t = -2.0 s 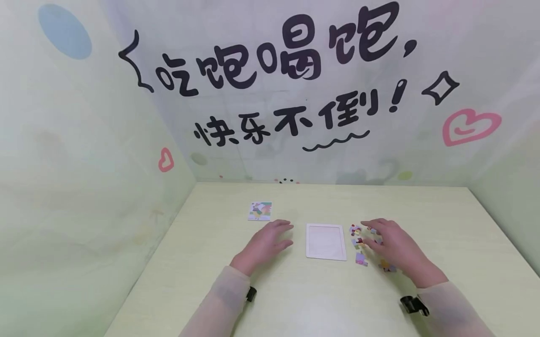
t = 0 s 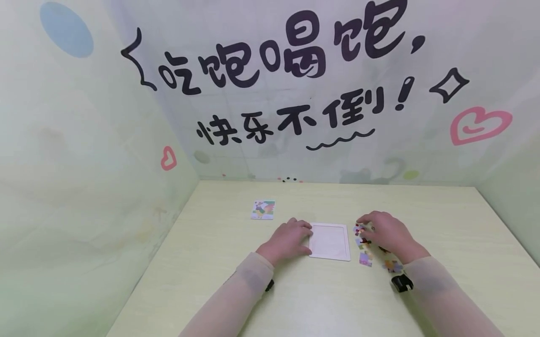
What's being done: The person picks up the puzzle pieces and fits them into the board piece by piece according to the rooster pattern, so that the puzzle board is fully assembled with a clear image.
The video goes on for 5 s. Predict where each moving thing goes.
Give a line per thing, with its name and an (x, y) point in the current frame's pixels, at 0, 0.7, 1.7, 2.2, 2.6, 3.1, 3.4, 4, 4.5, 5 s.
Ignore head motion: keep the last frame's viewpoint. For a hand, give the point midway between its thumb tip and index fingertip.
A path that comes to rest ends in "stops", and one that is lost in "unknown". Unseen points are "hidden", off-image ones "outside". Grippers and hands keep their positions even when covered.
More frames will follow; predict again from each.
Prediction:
lilac puzzle piece with red and yellow marks: (359, 229) (359, 230) (359, 229) (356, 228) (353, 227) (346, 228) (341, 229) (333, 229) (328, 231) (322, 231)
right hand: (362, 231) (360, 235) (364, 231) (361, 230) (358, 230) (351, 230) (346, 232) (337, 232) (332, 234) (327, 234)

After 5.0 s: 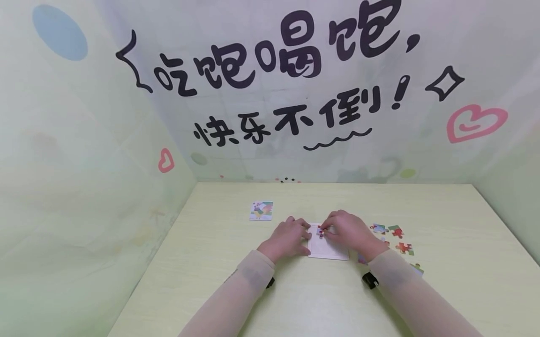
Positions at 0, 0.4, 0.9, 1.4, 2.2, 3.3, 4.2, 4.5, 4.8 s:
right hand: (325, 234) (323, 235) (321, 235) (320, 235) (319, 233) (336, 231) (351, 232) (353, 231) (356, 229)

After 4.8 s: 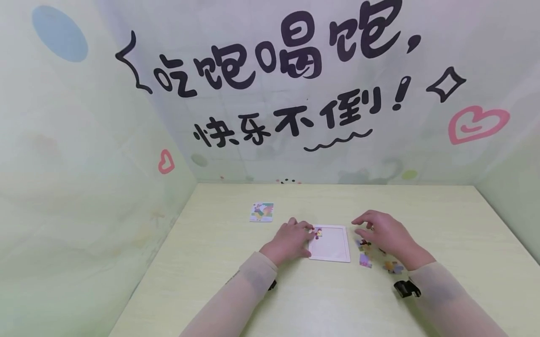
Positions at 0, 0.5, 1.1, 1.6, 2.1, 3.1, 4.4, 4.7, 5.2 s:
blue and green puzzle piece: (380, 230) (380, 230) (380, 230) (380, 230) (380, 230) (379, 229) (376, 227) (371, 226) (366, 226)
right hand: (357, 231) (364, 230) (373, 230) (377, 231) (382, 231) (383, 232) (379, 232) (375, 231) (370, 230)

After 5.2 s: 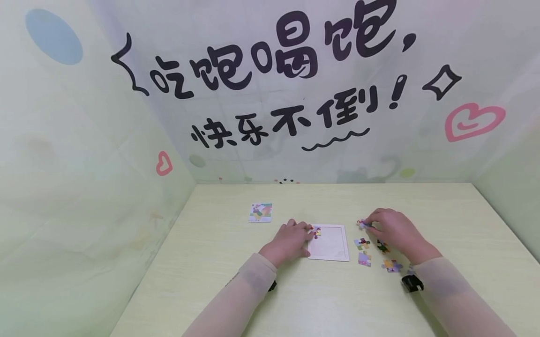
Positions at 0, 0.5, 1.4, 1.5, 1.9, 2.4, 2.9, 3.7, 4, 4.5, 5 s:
blue and green puzzle piece: (364, 225) (356, 224) (343, 226) (341, 226) (337, 228) (332, 230) (325, 231) stops
right hand: (368, 229) (360, 228) (347, 231) (346, 232) (341, 232) (336, 234) (329, 236) stops

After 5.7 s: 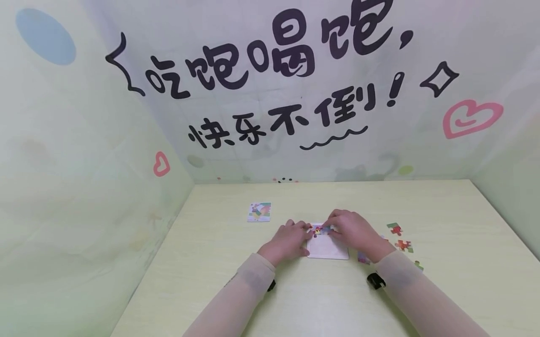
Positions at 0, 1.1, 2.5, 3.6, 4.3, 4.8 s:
right hand: (329, 233) (342, 231) (362, 227) (377, 228) (385, 230) (392, 230)

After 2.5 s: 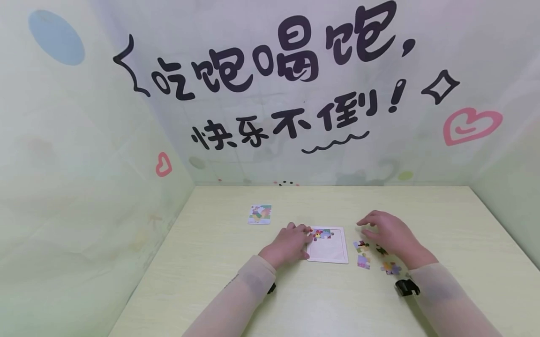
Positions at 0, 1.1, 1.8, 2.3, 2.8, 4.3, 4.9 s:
right hand: (363, 230) (377, 232) (385, 234) (392, 234) (398, 236) stops

